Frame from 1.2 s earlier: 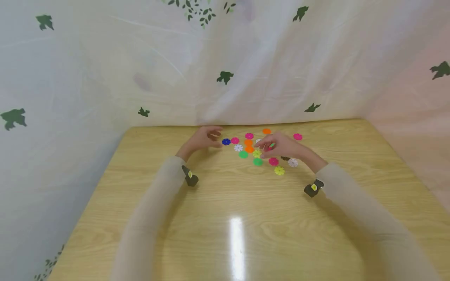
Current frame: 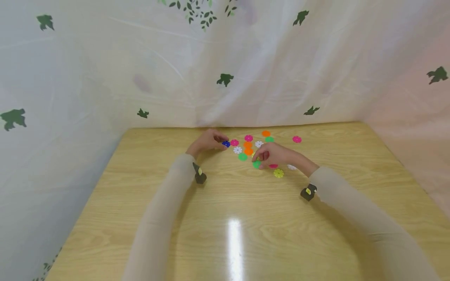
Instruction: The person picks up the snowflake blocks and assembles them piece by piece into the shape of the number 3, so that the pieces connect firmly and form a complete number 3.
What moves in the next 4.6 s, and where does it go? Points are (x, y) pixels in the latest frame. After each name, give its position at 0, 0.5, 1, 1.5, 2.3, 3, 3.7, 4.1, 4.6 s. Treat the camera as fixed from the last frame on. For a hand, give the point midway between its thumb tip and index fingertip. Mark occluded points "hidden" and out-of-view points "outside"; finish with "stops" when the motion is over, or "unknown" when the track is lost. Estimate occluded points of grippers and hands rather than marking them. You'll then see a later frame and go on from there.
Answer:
blue snowflake block: (226, 144) (226, 144) (223, 142) (222, 142) (233, 132) (237, 133) (237, 133) (237, 135) (237, 137)
green snowflake block: (257, 165) (258, 165) (258, 164) (257, 153) (251, 132) (248, 133) (245, 133) (245, 135) (244, 137)
left hand: (228, 144) (228, 145) (225, 142) (222, 142) (232, 132) (237, 133) stops
right hand: (257, 165) (258, 165) (259, 163) (258, 151) (252, 130) (248, 131) (247, 134) (247, 136) (246, 137)

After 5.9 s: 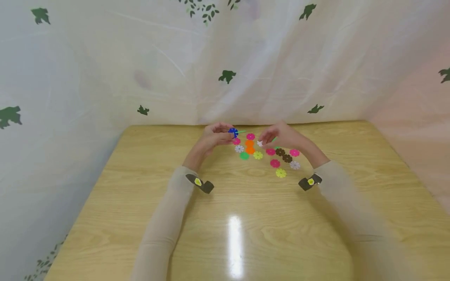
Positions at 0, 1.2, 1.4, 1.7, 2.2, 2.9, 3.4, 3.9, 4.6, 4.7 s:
blue snowflake block: (233, 133) (233, 134) (234, 135) (234, 136) (234, 136) (235, 135) (235, 139) (235, 148) stops
yellow snowflake block: (258, 155) (258, 155) (257, 148) (253, 137) (252, 132) (250, 133) (248, 133) stops
left hand: (234, 132) (233, 133) (234, 134) (234, 135) (234, 136) (236, 135) (239, 135) (242, 140) stops
right hand: (262, 145) (260, 155) (257, 147) (255, 135) (255, 132) (253, 133) stops

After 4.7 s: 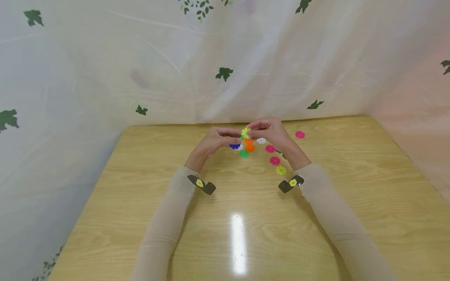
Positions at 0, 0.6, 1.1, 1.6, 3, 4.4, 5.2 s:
blue snowflake block: (235, 146) (235, 148) (235, 147) (232, 144) (227, 140) (221, 140) (221, 141)
green snowflake block: (243, 137) (243, 140) (242, 139) (235, 137) hidden (225, 134) (225, 135)
yellow snowflake block: (245, 133) (246, 135) (244, 133) (238, 129) (234, 126) (228, 126) (229, 126)
yellow snowflake block: (281, 170) (281, 170) (281, 170) (281, 170) (272, 168) (260, 167) (254, 152)
left hand: (242, 137) (242, 140) (243, 137) (237, 133) (233, 129) (230, 127) (230, 127)
right hand: (248, 131) (248, 133) (246, 131) (256, 135) (274, 168) (262, 168) (255, 151)

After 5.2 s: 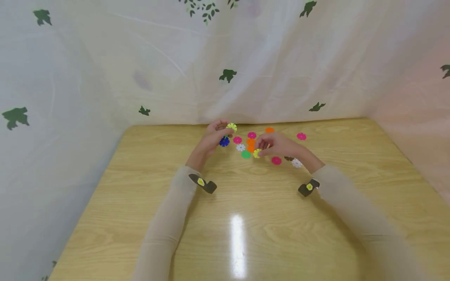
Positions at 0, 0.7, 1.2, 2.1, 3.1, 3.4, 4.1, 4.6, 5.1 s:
yellow snowflake block: (257, 154) (247, 131) (245, 131) stops
right hand: (258, 152) (249, 130) (248, 131) (247, 132) (246, 131) (245, 131) (253, 138) (273, 155) (275, 160)

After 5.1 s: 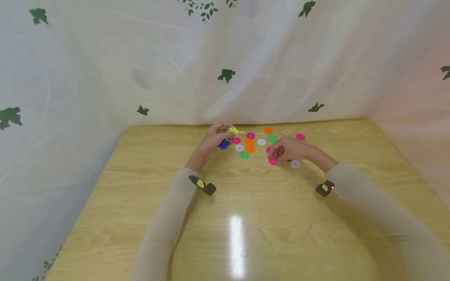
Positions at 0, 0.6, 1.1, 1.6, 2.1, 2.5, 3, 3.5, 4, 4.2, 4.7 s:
pink snowflake block: (274, 161) (266, 157) (255, 132) (251, 129) (249, 131) (247, 132) (247, 130) (247, 129) (246, 127) stops
right hand: (273, 161) (267, 157) (255, 131) (252, 128) (250, 130) (249, 130) (248, 128) stops

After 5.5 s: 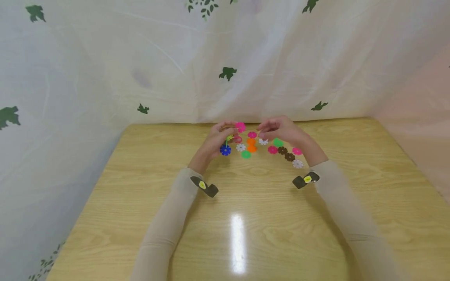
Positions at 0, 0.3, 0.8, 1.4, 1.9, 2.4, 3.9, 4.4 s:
pink snowflake block: (272, 150) (272, 150) (272, 150) (272, 150) (271, 150) (262, 146) (246, 130) (245, 131)
right hand: (260, 133) (269, 143) (272, 149) (271, 151) (270, 153) (261, 145) (247, 130) (245, 131)

